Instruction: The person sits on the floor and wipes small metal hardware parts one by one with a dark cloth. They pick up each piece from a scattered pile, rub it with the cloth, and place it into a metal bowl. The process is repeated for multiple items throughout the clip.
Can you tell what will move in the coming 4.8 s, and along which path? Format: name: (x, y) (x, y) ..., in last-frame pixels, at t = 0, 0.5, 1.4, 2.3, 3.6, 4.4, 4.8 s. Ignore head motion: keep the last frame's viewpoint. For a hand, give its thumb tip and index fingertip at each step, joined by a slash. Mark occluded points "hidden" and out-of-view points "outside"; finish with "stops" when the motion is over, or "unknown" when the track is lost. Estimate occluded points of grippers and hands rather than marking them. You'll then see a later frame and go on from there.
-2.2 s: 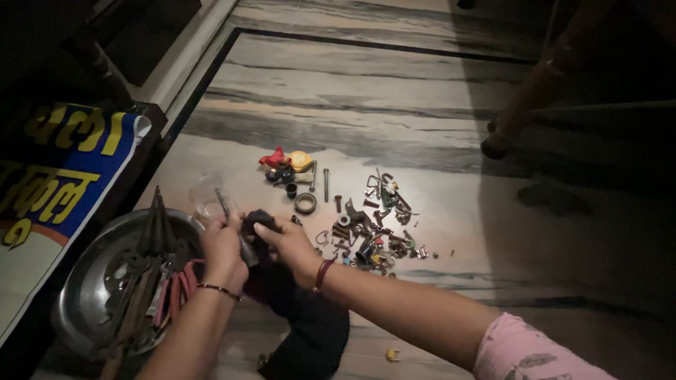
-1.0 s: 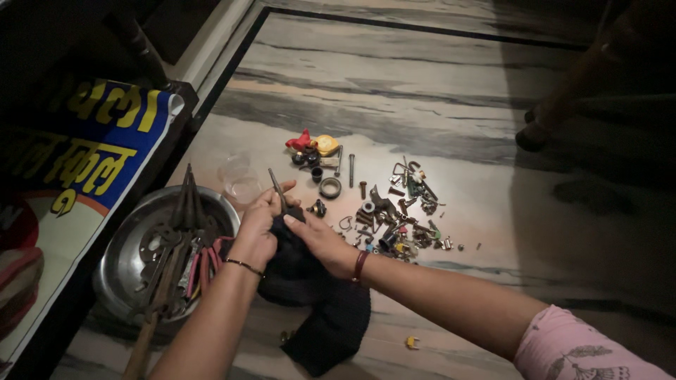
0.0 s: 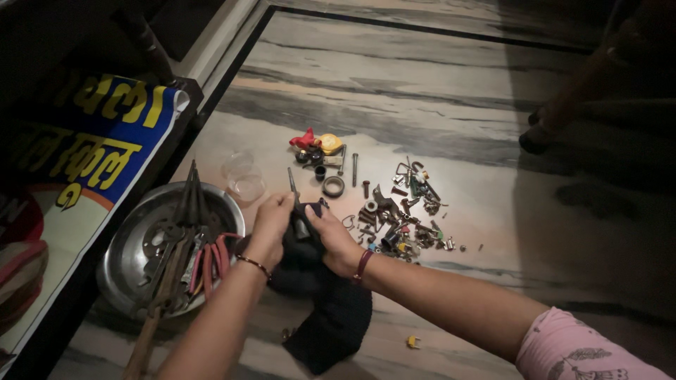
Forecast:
dark cloth: (322, 293) (331, 294) (332, 285) (331, 279) (324, 293) (329, 298) (329, 298)
tapered metal punch: (297, 206) (305, 191) hidden (295, 218) (260, 214) (170, 207) (193, 195)
left hand: (292, 194)/(299, 197) (308, 224)/(297, 213) (304, 236)/(301, 220) (289, 225)/(299, 219) (255, 204)/(266, 207) (180, 221)/(165, 216) (202, 209)/(189, 206)
right hand: (307, 205)/(297, 209) (308, 206)/(305, 208) (312, 192)/(312, 192) (308, 176)/(310, 176) (299, 218)/(302, 214) (249, 246)/(238, 241) (234, 238)/(232, 232)

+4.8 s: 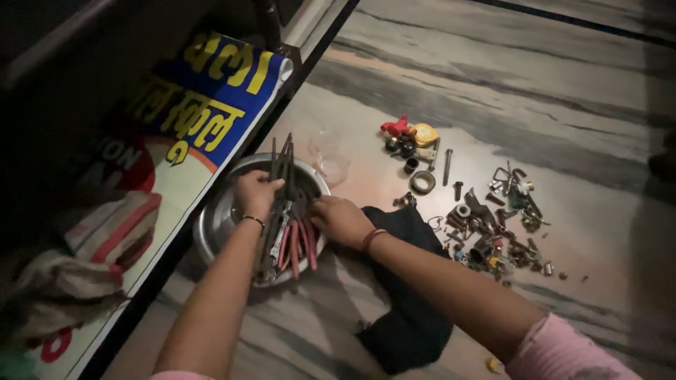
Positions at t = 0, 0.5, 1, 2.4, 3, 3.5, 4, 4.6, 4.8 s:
dark cloth: (412, 301) (412, 301) (412, 301) (401, 292) (399, 280) (399, 280) (399, 280) (398, 297) (396, 293)
tapered metal punch: (272, 169) (290, 168) (287, 170) (281, 180) stops
long steel bolt: (447, 167) (447, 167) (447, 167) (447, 167) (447, 167) (438, 165) (383, 202) (359, 267) (359, 272)
left hand: (282, 185)/(270, 180) (296, 181)/(284, 177) (295, 180)/(279, 174) (385, 227)/(381, 213) (411, 194)/(409, 190) (409, 193)/(408, 189) (370, 175)/(374, 181) (395, 243)/(379, 243) (391, 253)/(380, 242)
right hand: (314, 221)/(312, 215) (311, 220)/(308, 211) (314, 221)/(310, 212) (425, 217)/(419, 214) (439, 175)/(439, 168) (432, 172)/(436, 179) (402, 192)/(397, 202) (402, 217)/(399, 216) (415, 234)/(413, 227)

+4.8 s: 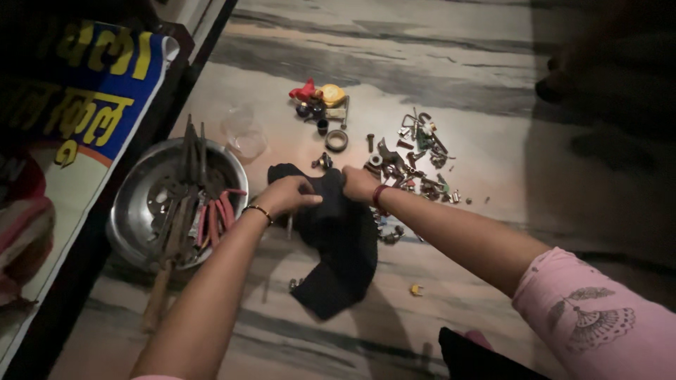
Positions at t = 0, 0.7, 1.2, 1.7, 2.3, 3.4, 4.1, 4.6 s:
dark cloth: (336, 241) (328, 242) (328, 239) (327, 223) (329, 230) (330, 216) stops
long steel bolt: (289, 224) (276, 225) (291, 213) hidden hidden hidden hidden hidden
left hand: (319, 201)/(310, 194) (286, 197)/(280, 195) (286, 170)/(274, 169) (312, 157)/(304, 158) (307, 145)/(305, 149) (293, 145)/(298, 149) (289, 138)/(297, 147) (292, 139)/(299, 149)
right hand: (345, 182)/(343, 177) (358, 226)/(339, 217) (344, 209)/(331, 196) (318, 194)/(318, 155) (310, 179)/(315, 153) (306, 159)/(302, 159) stops

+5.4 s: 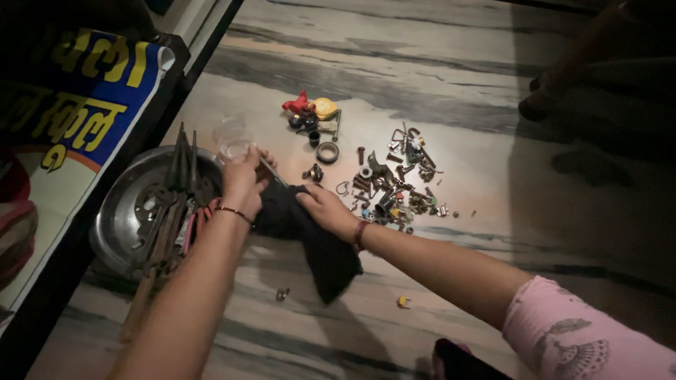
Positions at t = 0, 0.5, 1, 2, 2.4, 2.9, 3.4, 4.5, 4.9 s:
long steel bolt: (271, 172) (276, 178) (278, 199) (296, 187) (288, 196) (291, 191) (294, 187) (301, 157) (287, 169)
left hand: (255, 148)/(264, 157) (260, 144)/(272, 154) (279, 157)/(285, 169) (282, 194)/(286, 192) (282, 196)/(292, 202) (289, 183)/(284, 185) (289, 183)/(294, 198) (280, 171)/(296, 180) (277, 161)/(275, 158)
right hand: (299, 196)/(298, 195) (304, 193)/(301, 198) (313, 178)/(307, 175) (311, 175)/(312, 172) (303, 176)/(302, 168) (301, 176)/(301, 170) (306, 171)/(302, 169) (293, 172)/(304, 172) (291, 187)/(291, 180)

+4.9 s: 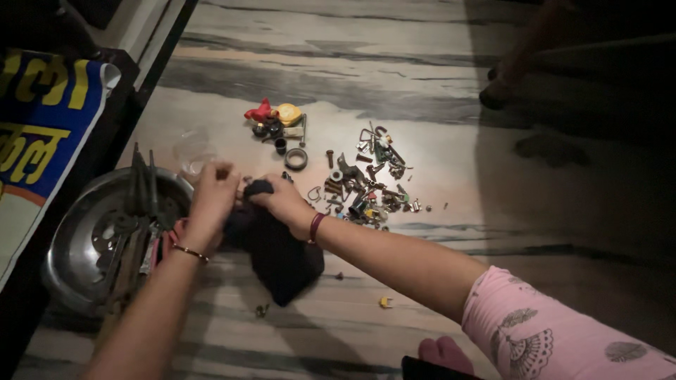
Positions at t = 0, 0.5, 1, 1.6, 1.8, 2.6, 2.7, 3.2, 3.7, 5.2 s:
long steel bolt: (246, 180) hidden hidden hidden hidden (72, 242) (80, 243) hidden hidden hidden
left hand: (235, 174)/(233, 170) (239, 184)/(229, 188) (236, 185)/(236, 197) (232, 191)/(224, 201) (223, 188)/(217, 191) (60, 230)/(44, 229) (63, 236)/(52, 236) (88, 282)/(81, 276) (102, 266)/(104, 268) (275, 193)/(270, 184)
right hand: (252, 199)/(252, 192) (246, 209)/(249, 199) (248, 214)/(256, 196) (246, 215)/(247, 194) (230, 211)/(227, 194) (221, 227)/(228, 201) (215, 232)/(217, 208) (208, 234)/(208, 216) (218, 225)/(231, 199) (309, 136)/(315, 133)

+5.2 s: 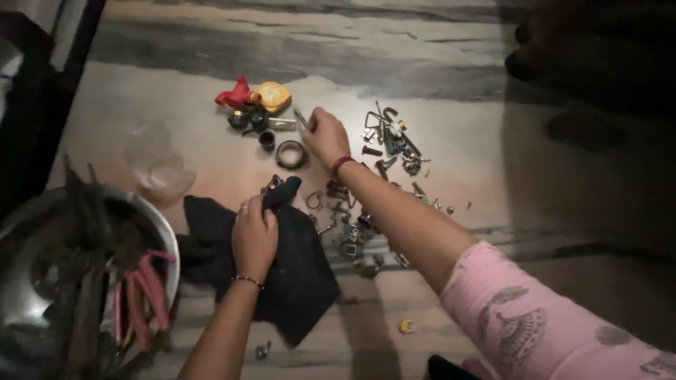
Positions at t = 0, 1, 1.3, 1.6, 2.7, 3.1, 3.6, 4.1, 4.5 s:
dark cloth: (283, 269) (280, 290) (266, 296) (246, 359) (281, 340) (257, 275) (275, 255) (265, 253) (267, 253)
long steel bolt with nut: (302, 120) (194, 328) (56, 249) outside (150, 219) (172, 185) (205, 197) (230, 207) (255, 216)
left hand: (269, 211)/(262, 199) (181, 175)/(208, 181) (142, 185)/(151, 166) (59, 234)/(60, 205) (175, 171)/(170, 187) (193, 192)/(199, 192) (216, 221)/(227, 217) (244, 215)/(236, 205) (244, 215)/(233, 217)
right hand: (307, 132)/(313, 128) (207, 220)/(226, 205) (175, 303)/(173, 268) (136, 375)/(142, 243) (234, 260)/(217, 199) (241, 244)/(219, 183) (263, 206)/(254, 191) (264, 204)/(249, 189) (264, 195)/(254, 179)

